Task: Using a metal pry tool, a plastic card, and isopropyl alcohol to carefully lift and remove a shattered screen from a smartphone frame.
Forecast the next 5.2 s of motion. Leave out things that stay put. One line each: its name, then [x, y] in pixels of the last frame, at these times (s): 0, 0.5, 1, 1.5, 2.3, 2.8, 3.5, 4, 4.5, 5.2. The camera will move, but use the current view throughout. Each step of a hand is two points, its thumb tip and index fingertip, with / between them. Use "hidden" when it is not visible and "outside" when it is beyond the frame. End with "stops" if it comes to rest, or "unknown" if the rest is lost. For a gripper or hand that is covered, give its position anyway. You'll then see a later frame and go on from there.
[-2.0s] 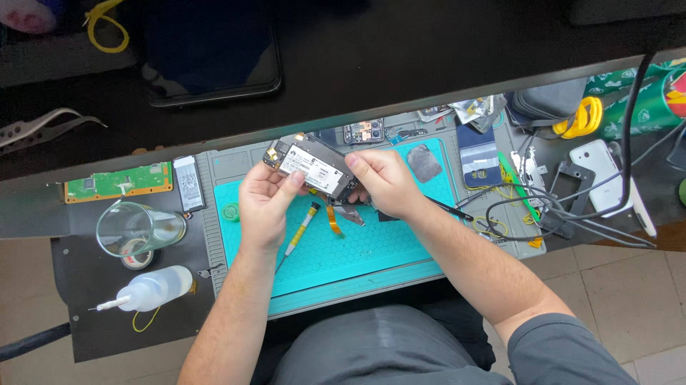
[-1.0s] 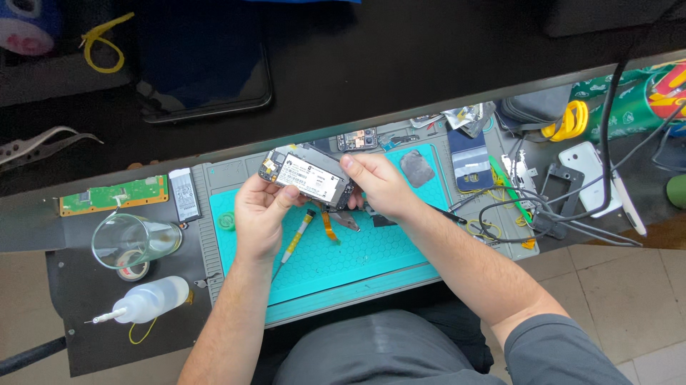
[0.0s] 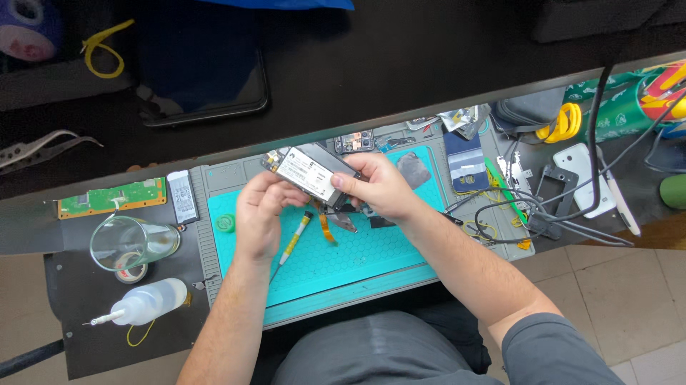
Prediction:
black smartphone with exposed labeled back: [311, 174] [317, 170] [302, 178] [290, 185] [321, 162] [351, 142] [345, 141] [296, 243] [330, 283] [355, 245]
left hand: [270, 188]/[291, 174] [310, 187]/[307, 184] [307, 186]/[306, 185] [302, 184]/[300, 190] [295, 188]/[297, 185] [271, 176]/[278, 178] [275, 131]/[276, 147] [288, 250]/[284, 244] [324, 301]/[302, 251] [338, 270]/[312, 231]
right hand: [328, 178]/[328, 181] [328, 175]/[333, 180] [320, 187]/[320, 184] [311, 197]/[310, 190] [329, 171]/[331, 169] [356, 145]/[358, 152] [352, 149]/[355, 154] [317, 248]/[305, 225] [347, 305]/[333, 271] [374, 254]/[376, 218]

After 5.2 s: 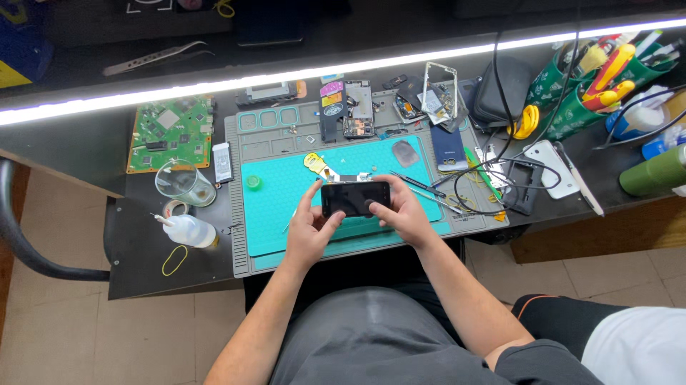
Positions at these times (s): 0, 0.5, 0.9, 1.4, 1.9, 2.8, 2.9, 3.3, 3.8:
black smartphone with exposed labeled back: [356, 199] [357, 198] [357, 198] [356, 200] [356, 202] [345, 195] [350, 193] [342, 211] [159, 344]
left hand: [341, 217]/[322, 185] [350, 223]/[324, 184] [348, 223]/[323, 184] [348, 224]/[323, 186] [349, 226]/[323, 188] [348, 213]/[315, 180] [350, 213]/[316, 179] [348, 230]/[309, 205] [173, 367]/[113, 356]
right hand: [370, 207]/[373, 181] [366, 219]/[377, 166] [366, 219]/[378, 167] [366, 221]/[377, 170] [365, 223]/[375, 173] [359, 211]/[359, 161] [360, 212]/[361, 160] [357, 230]/[353, 171] [232, 327]/[182, 271]

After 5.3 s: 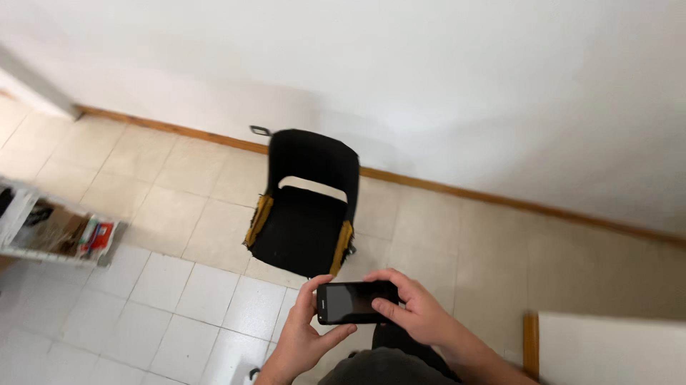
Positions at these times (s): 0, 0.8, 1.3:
black smartphone with exposed labeled back: [357, 303] [289, 261] outside
left hand: [354, 327]/[333, 279] [306, 267]/[262, 274] outside
right hand: [375, 301]/[364, 282] [290, 246]/[277, 251] outside

